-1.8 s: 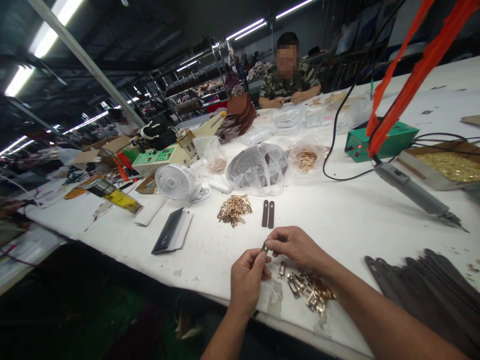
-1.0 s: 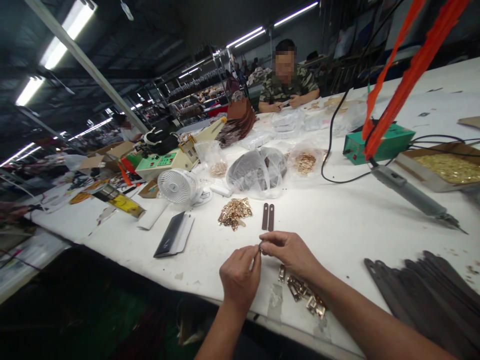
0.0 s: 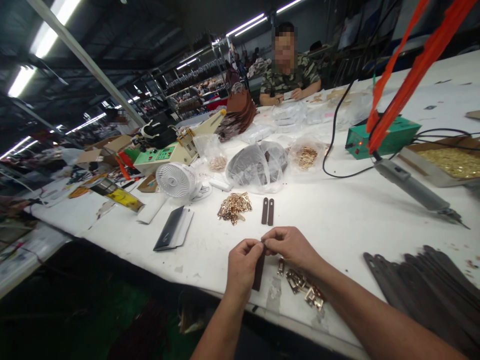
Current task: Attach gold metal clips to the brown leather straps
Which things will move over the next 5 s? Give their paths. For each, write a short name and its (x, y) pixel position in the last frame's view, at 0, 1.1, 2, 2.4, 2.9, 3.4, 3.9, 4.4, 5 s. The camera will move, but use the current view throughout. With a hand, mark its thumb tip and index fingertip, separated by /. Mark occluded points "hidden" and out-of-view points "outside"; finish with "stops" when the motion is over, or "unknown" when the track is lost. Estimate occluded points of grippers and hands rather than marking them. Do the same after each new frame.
brown leather strap: (259, 267) (265, 263) (267, 262) (268, 263) (269, 261) (268, 255) (273, 213) stops
right hand: (269, 245)/(262, 244) (265, 247)/(261, 236) (267, 247)/(259, 234) (266, 251)/(262, 240) (268, 245)/(262, 239) (267, 231)/(266, 232) (274, 198)/(274, 199) (274, 199)/(274, 200) (315, 197)/(315, 197)

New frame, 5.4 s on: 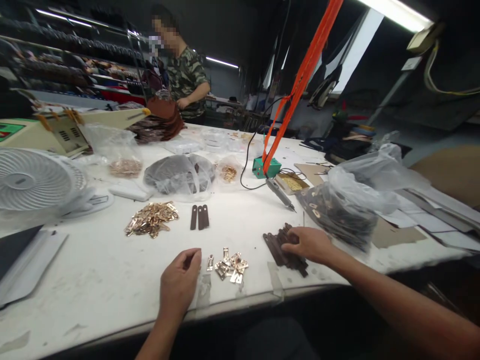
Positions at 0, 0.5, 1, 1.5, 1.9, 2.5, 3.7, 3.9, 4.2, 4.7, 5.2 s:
bunch of brown leather straps: (289, 247) (290, 251) (287, 251) (182, 261) (167, 266) (158, 279) (168, 272) (171, 268) (177, 261) stops
left hand: (200, 253)/(198, 253) (200, 254)/(199, 253) (200, 256)/(199, 255) (172, 262)/(177, 262) (159, 270)/(164, 274) (142, 309)/(140, 295) (164, 263)/(177, 257) (169, 258)/(182, 255) (180, 257)/(186, 253) (181, 255)/(181, 255) (185, 256)/(184, 255)
right hand: (285, 246)/(291, 241) (284, 251)/(286, 239) (282, 247)/(284, 248) (180, 260)/(177, 259) (168, 271)/(164, 272) (162, 280)/(153, 281) (174, 276)/(168, 262) (174, 276)/(171, 258) (182, 263)/(176, 258) (189, 251)/(184, 235) (189, 261)/(179, 250)

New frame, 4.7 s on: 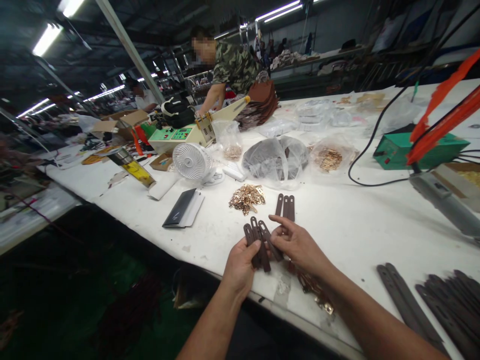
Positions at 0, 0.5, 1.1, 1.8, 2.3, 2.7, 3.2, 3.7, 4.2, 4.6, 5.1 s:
bunch of brown leather straps: (259, 243) (261, 244) (265, 247) (266, 252) (263, 251) (264, 250) (263, 245) (262, 243) (257, 244) stops
gold metal clip: hidden hidden hidden hidden hidden hidden hidden (291, 265) (291, 259) (270, 238) (273, 239)
left hand: (263, 240)/(263, 237) (267, 243)/(266, 238) (272, 244)/(272, 242) (271, 245)/(275, 255) (270, 247)/(272, 246) (274, 248)/(274, 242) (271, 242)/(273, 253) (273, 245)/(270, 251) (267, 245)/(267, 252) (268, 246)/(271, 248) (272, 246)/(271, 245)
right hand: (271, 239)/(268, 218) (270, 247)/(262, 231) (272, 242)/(267, 231) (271, 247)/(277, 247) (276, 228)/(268, 235) (274, 235)/(269, 238) (274, 238)/(268, 227) (279, 227)/(275, 224) (292, 265)/(293, 260) (273, 236)/(277, 234) (274, 234)/(276, 233)

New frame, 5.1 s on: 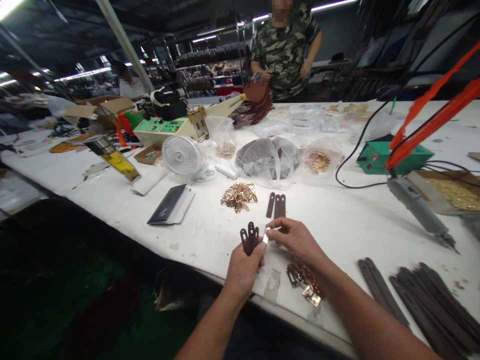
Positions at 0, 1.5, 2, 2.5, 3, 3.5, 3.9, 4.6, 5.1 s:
bunch of brown leather straps: (250, 240) (251, 241) (253, 240) (261, 248) (260, 248) (261, 248) (258, 241) (252, 243) (250, 239)
brown leather strap: (263, 245) (264, 244) (264, 244) (271, 242) (291, 216) (289, 208) stops
gold metal clip: hidden hidden hidden hidden hidden hidden hidden (295, 239) (274, 228)
left hand: (265, 243)/(263, 243) (267, 243)/(264, 249) (268, 243)/(265, 252) (272, 248)/(269, 251) (271, 247)/(269, 252) (271, 246)/(270, 251) (271, 243)/(268, 243) (258, 241)/(260, 241) (261, 240)/(258, 234)
right hand: (267, 231)/(268, 230) (268, 230)/(271, 240) (267, 232)/(271, 239) (273, 235)/(272, 237) (294, 200)/(289, 199) (289, 195)/(287, 194) (292, 224)/(292, 224) (297, 244)/(295, 243) (271, 229)/(272, 221)

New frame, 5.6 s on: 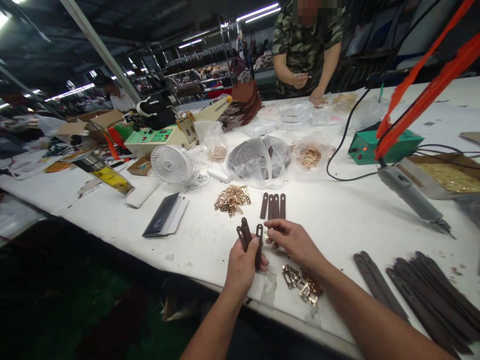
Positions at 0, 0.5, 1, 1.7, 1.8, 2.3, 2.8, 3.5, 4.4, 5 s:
bunch of brown leather straps: (247, 238) (244, 237) (249, 238) (250, 239) (251, 239) (250, 240) (257, 244) (252, 240) (250, 244) (242, 241)
brown leather strap: (259, 246) (258, 240) (261, 244) (263, 245) (264, 246) (264, 242) (273, 238) (288, 207) stops
gold metal clip: hidden hidden hidden hidden hidden hidden hidden hidden (282, 277) (263, 224)
left hand: (258, 236)/(258, 240) (258, 239)/(257, 240) (263, 244)/(262, 244) (265, 244)/(262, 247) (265, 245)/(263, 248) (264, 243)/(263, 246) (261, 246)/(264, 251) (256, 243)/(263, 247) (257, 246)/(260, 258) (254, 241)/(256, 248)
right hand: (267, 232)/(263, 226) (270, 231)/(263, 231) (269, 236)/(267, 235) (268, 236)/(268, 239) (269, 237)/(271, 241) (266, 234)/(268, 237) (281, 223)/(278, 217) (287, 194)/(285, 194) (284, 272)/(286, 273) (263, 228)/(263, 218)

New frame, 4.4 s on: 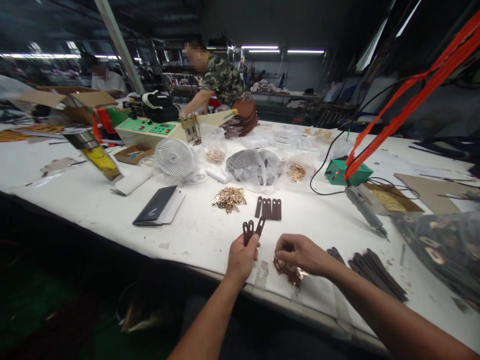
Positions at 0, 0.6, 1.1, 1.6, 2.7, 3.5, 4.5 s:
gold metal clip: (277, 260) (264, 216) (266, 223) (267, 227) (267, 228) (265, 230) hidden
left hand: (258, 234)/(258, 246) (256, 230)/(255, 238) (260, 232)/(257, 234) (260, 237)/(259, 235) (267, 232)/(263, 239) (265, 232)/(262, 238) (259, 232)/(256, 231)
right hand: (279, 255)/(280, 257) (266, 219)/(262, 213) (271, 222)/(264, 223) (269, 226)/(263, 221) (272, 227)/(269, 229) (268, 227)/(271, 233) (272, 220)/(267, 219)

